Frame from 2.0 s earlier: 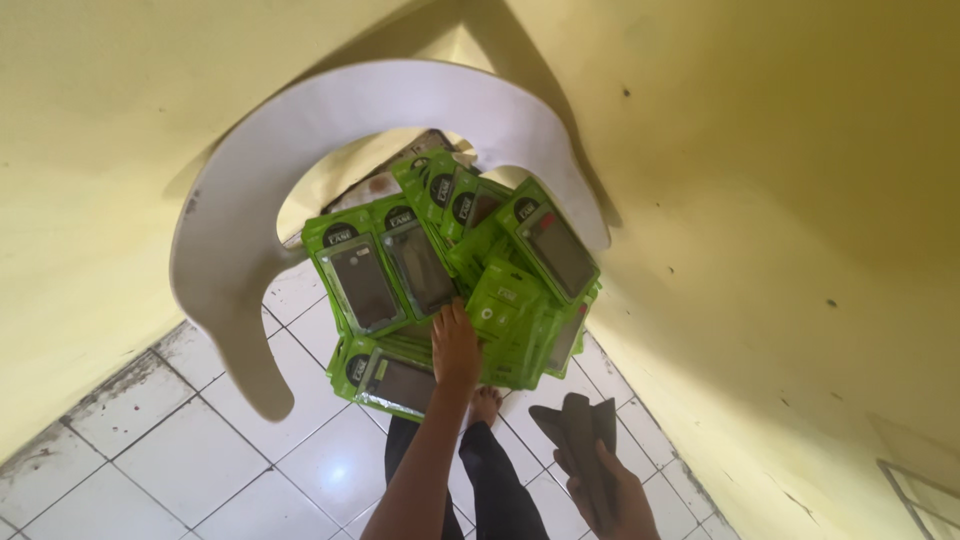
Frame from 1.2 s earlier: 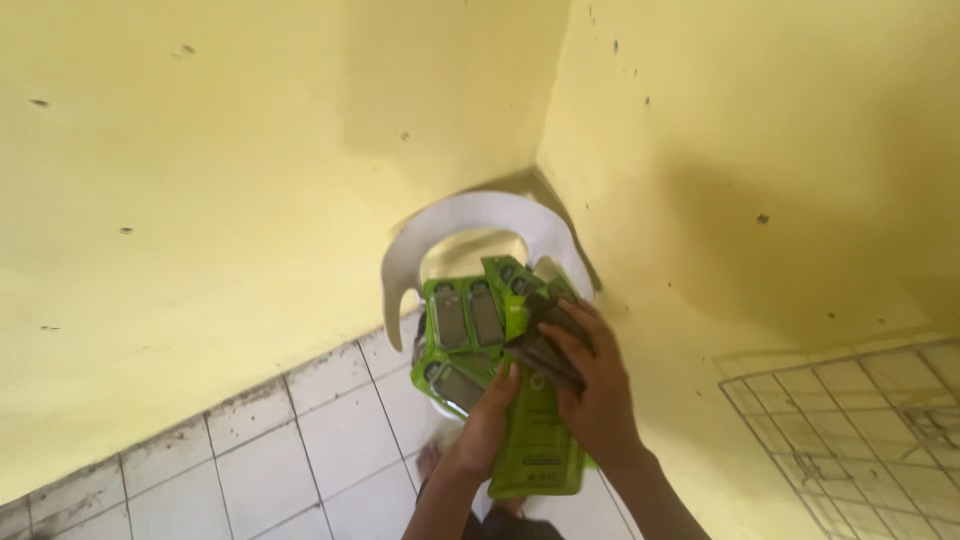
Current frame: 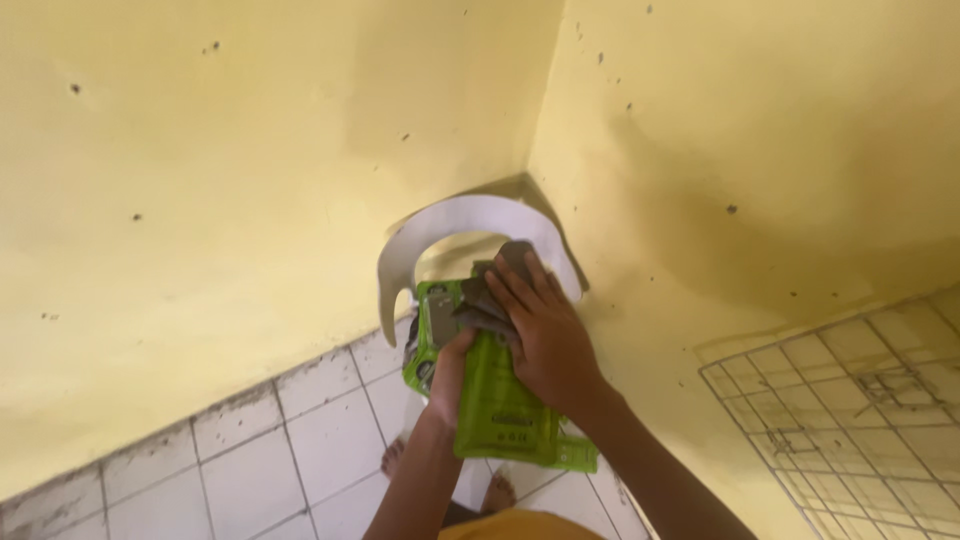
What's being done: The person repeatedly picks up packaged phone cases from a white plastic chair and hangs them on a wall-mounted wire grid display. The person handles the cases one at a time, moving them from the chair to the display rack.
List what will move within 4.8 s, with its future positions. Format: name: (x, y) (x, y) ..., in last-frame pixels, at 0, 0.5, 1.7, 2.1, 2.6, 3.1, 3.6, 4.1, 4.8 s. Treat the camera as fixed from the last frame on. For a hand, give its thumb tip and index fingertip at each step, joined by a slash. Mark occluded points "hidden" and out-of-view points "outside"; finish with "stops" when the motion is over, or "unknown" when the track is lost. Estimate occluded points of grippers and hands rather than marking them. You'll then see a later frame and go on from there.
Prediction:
dark gray-brown cloth: (495, 294) (487, 348) (649, 320) (499, 261) (508, 314) (514, 377) (525, 390) (472, 330) (465, 325)
gray phone case in green package with pale price sticker: (507, 378) (499, 334) (490, 314) (495, 330) (481, 289) (443, 304) (433, 414) (456, 404) (577, 457)
left hand: (472, 325)/(499, 315) (471, 289)/(518, 294) (446, 286)/(483, 276) (460, 286)/(490, 261) (435, 253)/(471, 242) (396, 280)/(429, 264) (397, 392)/(424, 388) (428, 378)/(451, 380) (573, 401)/(578, 403)
right hand: (513, 330)/(489, 271) (493, 394)/(474, 338) (643, 326)/(646, 298) (481, 315)/(454, 249) (480, 381)/(462, 316) (507, 432)/(494, 395) (526, 389)/(527, 394) (484, 366)/(488, 362) (583, 498)/(587, 473)

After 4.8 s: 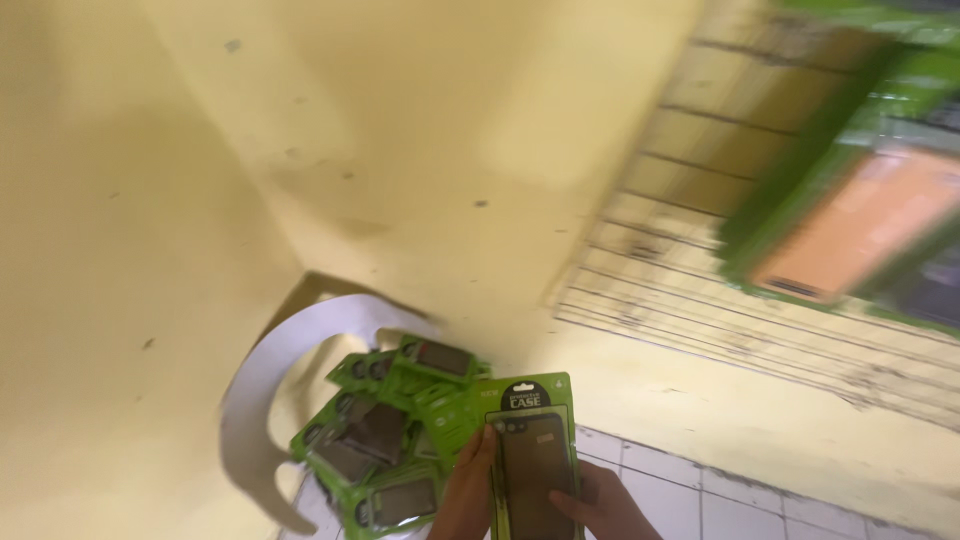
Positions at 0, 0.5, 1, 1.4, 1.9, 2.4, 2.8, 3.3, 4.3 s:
gray phone case in green package with pale price sticker: (530, 468) (815, 482) outside hidden hidden hidden hidden hidden hidden
left hand: (488, 431)/(498, 424) (778, 530)/(760, 477) outside unknown
right hand: (556, 498)/(546, 473) (826, 532)/(798, 500) outside outside unknown

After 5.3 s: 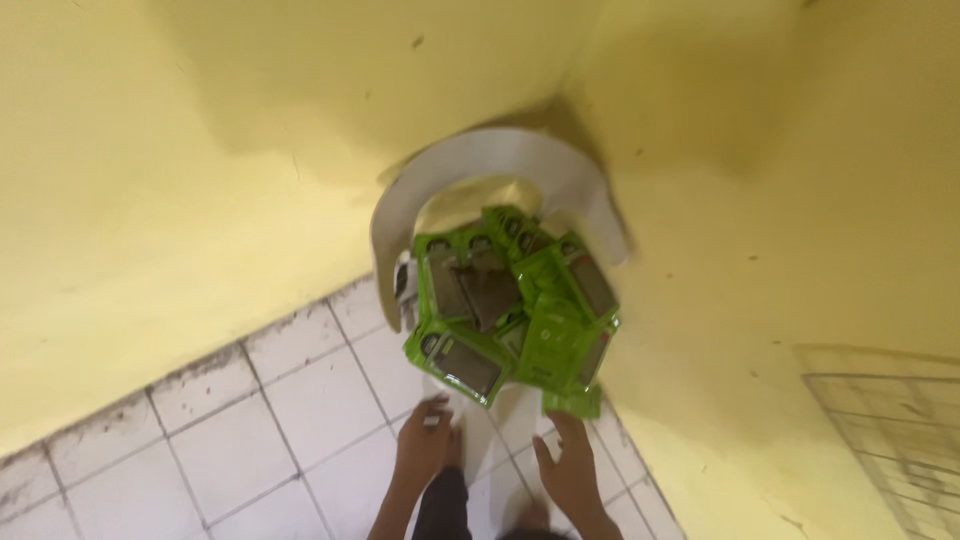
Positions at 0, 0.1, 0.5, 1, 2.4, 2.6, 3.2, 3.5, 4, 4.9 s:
dark gray-brown cloth: (487, 294) (487, 294) (487, 294) (507, 303) (545, 360) (551, 345) (835, 320) (530, 236) (403, 346) (448, 448)
gray phone case in green package with green label: (458, 361) (458, 361) (458, 361) (458, 361) (456, 397) (468, 368) (474, 319) (469, 346) (460, 360) (489, 323)
left hand: (448, 411)/(447, 396) (450, 386)/(446, 371) (488, 339)/(460, 330) (517, 355)/(515, 332) (452, 417)/(444, 416) (450, 382)/(453, 377) (434, 266)/(497, 266) (460, 288)/(528, 282) (443, 326)/(481, 255) (433, 182)/(553, 215)
right hand: (538, 437)/(550, 407) (521, 414)/(529, 387) (529, 407)/(530, 384) (536, 341)/(531, 339) (559, 368)/(552, 365) (577, 351)/(571, 339) (682, 347)/(799, 253) (475, 313)/(591, 128) (370, 403)/(303, 204) (413, 489)/(405, 331)

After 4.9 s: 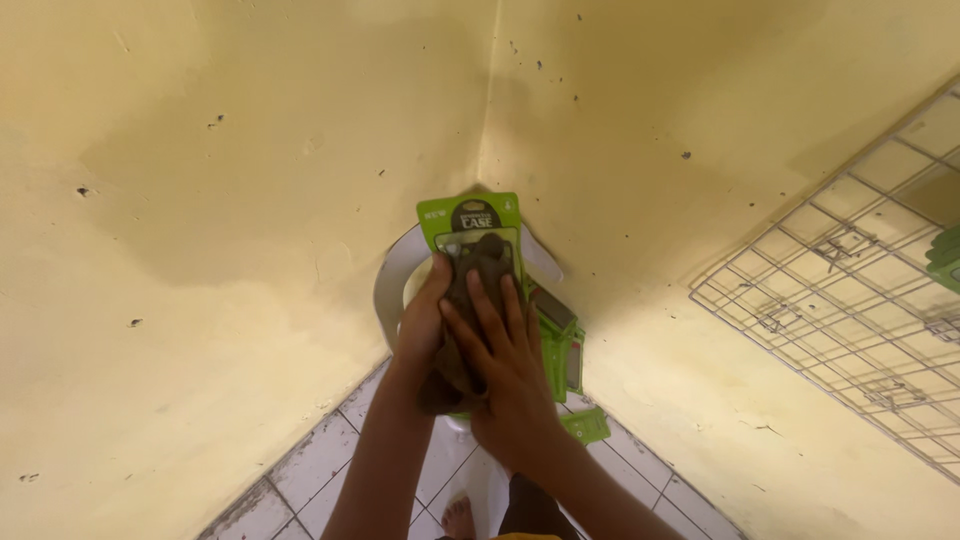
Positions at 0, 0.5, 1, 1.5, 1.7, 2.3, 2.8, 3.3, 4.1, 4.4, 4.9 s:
dark gray-brown cloth: (473, 318) (495, 384) (572, 349) (563, 338) (606, 263) (446, 298) (460, 376) (493, 365) (451, 350) stops
gray phone case in green package with green label: (477, 300) (474, 263) (521, 340) (473, 347) (490, 347) (451, 325) (433, 303) (415, 412) (451, 428) (512, 417) (743, 513)
left hand: (437, 257)/(491, 255) (422, 229)/(462, 216) (498, 314)/(477, 282) (449, 317)/(462, 305) (453, 311)/(490, 308) (414, 278)/(442, 261) (385, 267)/(421, 259) (386, 383)/(412, 381) (433, 408)/(444, 409) (506, 386)/(508, 377) (703, 483)/(700, 463)
right hand: (469, 375)/(448, 300) (493, 409)/(489, 349) (529, 367)/(536, 348) (561, 362)/(554, 332) (576, 281)/(561, 254) (443, 345)/(426, 284) (479, 435)/(445, 376) (493, 370)/(500, 381) (489, 405)/(490, 390) (523, 413)/(515, 400) outside/(755, 506)

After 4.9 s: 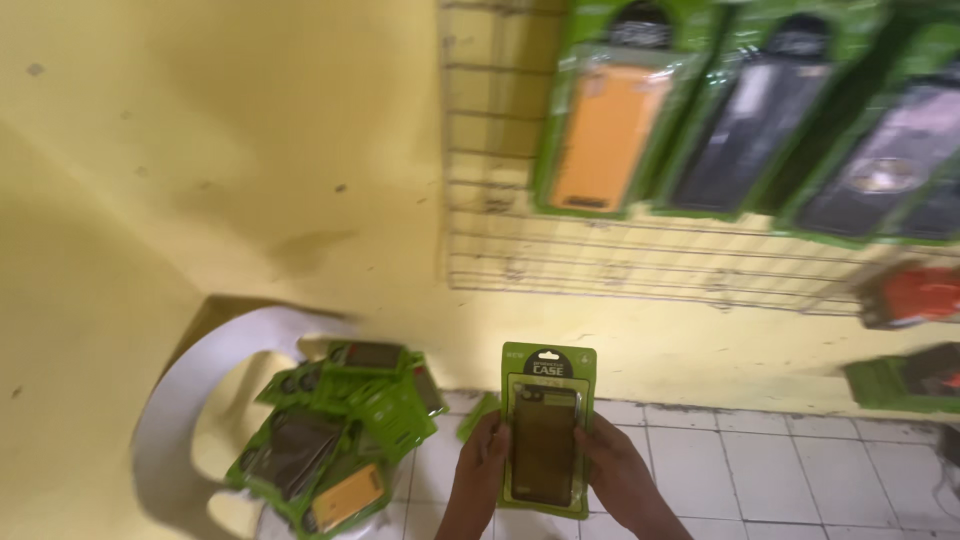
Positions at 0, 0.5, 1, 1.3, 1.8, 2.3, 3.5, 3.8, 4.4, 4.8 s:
gray phone case in green package with green label: (546, 430) (728, 340) hidden hidden hidden hidden hidden hidden hidden hidden
left hand: (508, 430)/(506, 411) (706, 348)/(693, 313) unknown
right hand: (579, 430)/(558, 413) (743, 385)/(739, 330) outside unknown

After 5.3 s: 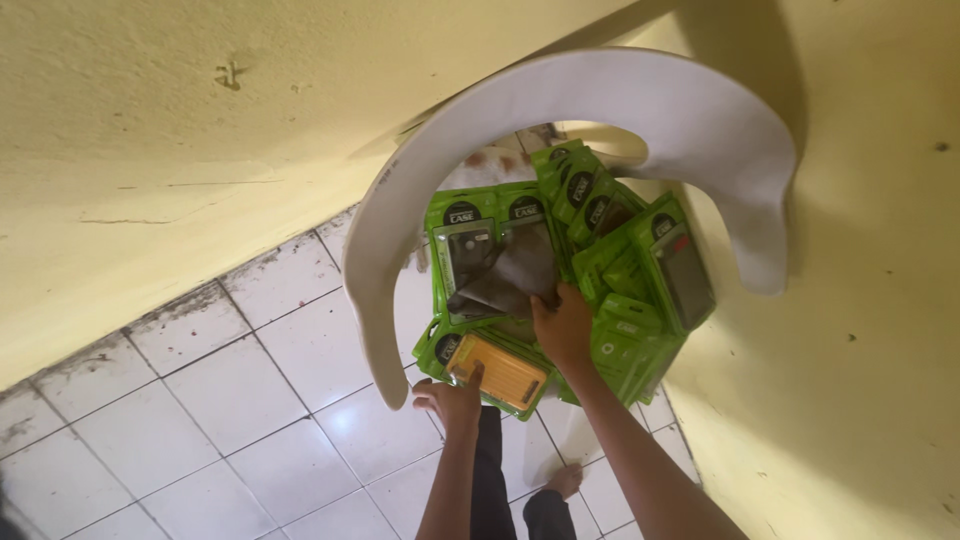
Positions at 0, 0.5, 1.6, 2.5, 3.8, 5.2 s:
dark gray-brown cloth: (510, 280) (610, 369) hidden hidden hidden hidden
left hand: (481, 368)/(428, 381) (472, 367)/(416, 410) outside unknown
right hand: (533, 299)/(549, 298) (616, 379)/(620, 353) unknown

